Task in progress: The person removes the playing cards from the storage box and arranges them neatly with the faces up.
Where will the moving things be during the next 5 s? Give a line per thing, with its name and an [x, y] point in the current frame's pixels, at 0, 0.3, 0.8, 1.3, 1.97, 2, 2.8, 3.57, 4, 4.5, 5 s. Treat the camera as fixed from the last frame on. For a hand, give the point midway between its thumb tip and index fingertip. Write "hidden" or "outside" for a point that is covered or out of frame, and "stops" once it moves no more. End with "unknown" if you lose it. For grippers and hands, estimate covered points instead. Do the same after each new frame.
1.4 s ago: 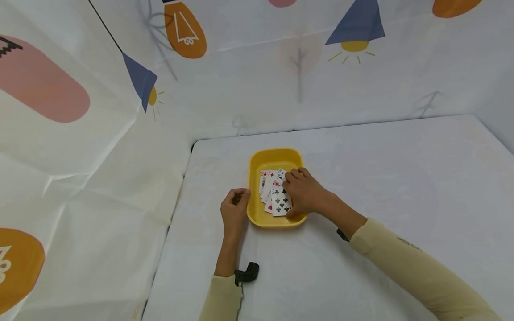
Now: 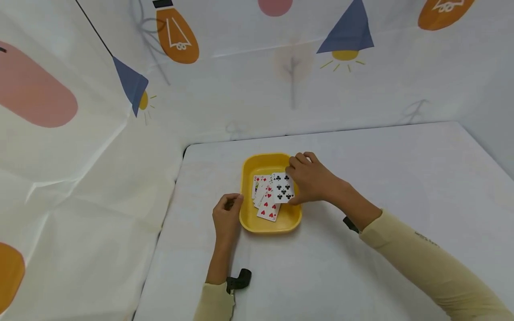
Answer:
seven of clubs card: [284, 188] [288, 186] [296, 183] [305, 180] [309, 179] [309, 179] [308, 182] [308, 184] stops
right hand: [290, 190] [294, 188] [303, 185] [312, 182] [317, 181] [317, 182] [315, 186] [314, 186] [314, 181] [296, 187] [282, 197]

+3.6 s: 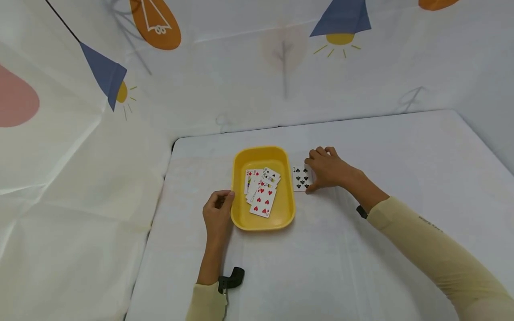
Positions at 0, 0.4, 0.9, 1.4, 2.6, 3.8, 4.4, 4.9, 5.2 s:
six of hearts card: [263, 200] [263, 200] [263, 200] [263, 200] [262, 199] [265, 194] [272, 186] [276, 182] [280, 179]
right hand: [309, 180] [309, 175] [291, 182] [276, 193] [269, 207] [274, 199] [280, 191] [284, 186] [287, 183]

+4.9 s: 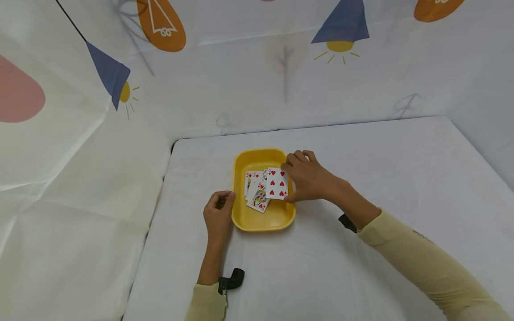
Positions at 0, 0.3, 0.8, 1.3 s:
six of hearts card: [277, 184] [281, 181] [290, 178] [299, 176]
right hand: [285, 187] [288, 184] [298, 182] [308, 180]

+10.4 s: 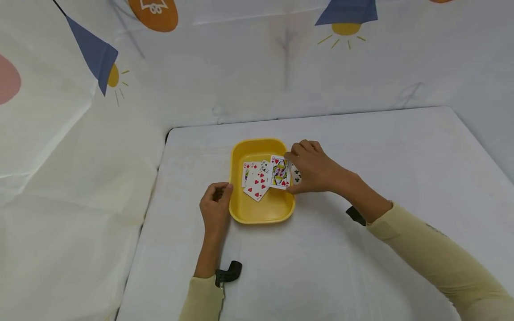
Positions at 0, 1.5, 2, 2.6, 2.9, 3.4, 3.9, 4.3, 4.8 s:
queen of hearts card: [280, 172] [320, 168] [331, 167] [341, 168] [344, 168] [350, 169] [350, 170] [350, 172] [349, 166]
right hand: [286, 175] [329, 170] [340, 170] [350, 171] [353, 170] [359, 171] [359, 173] [359, 173] [343, 171]

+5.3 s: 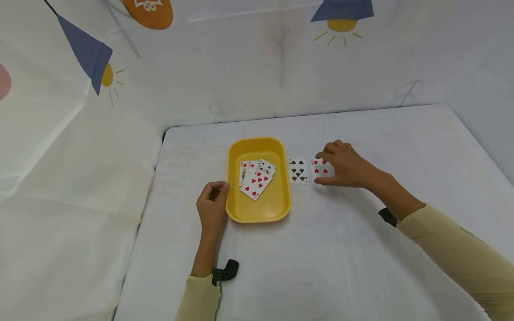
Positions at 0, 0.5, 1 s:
right hand: [319, 172] [302, 174] [291, 175]

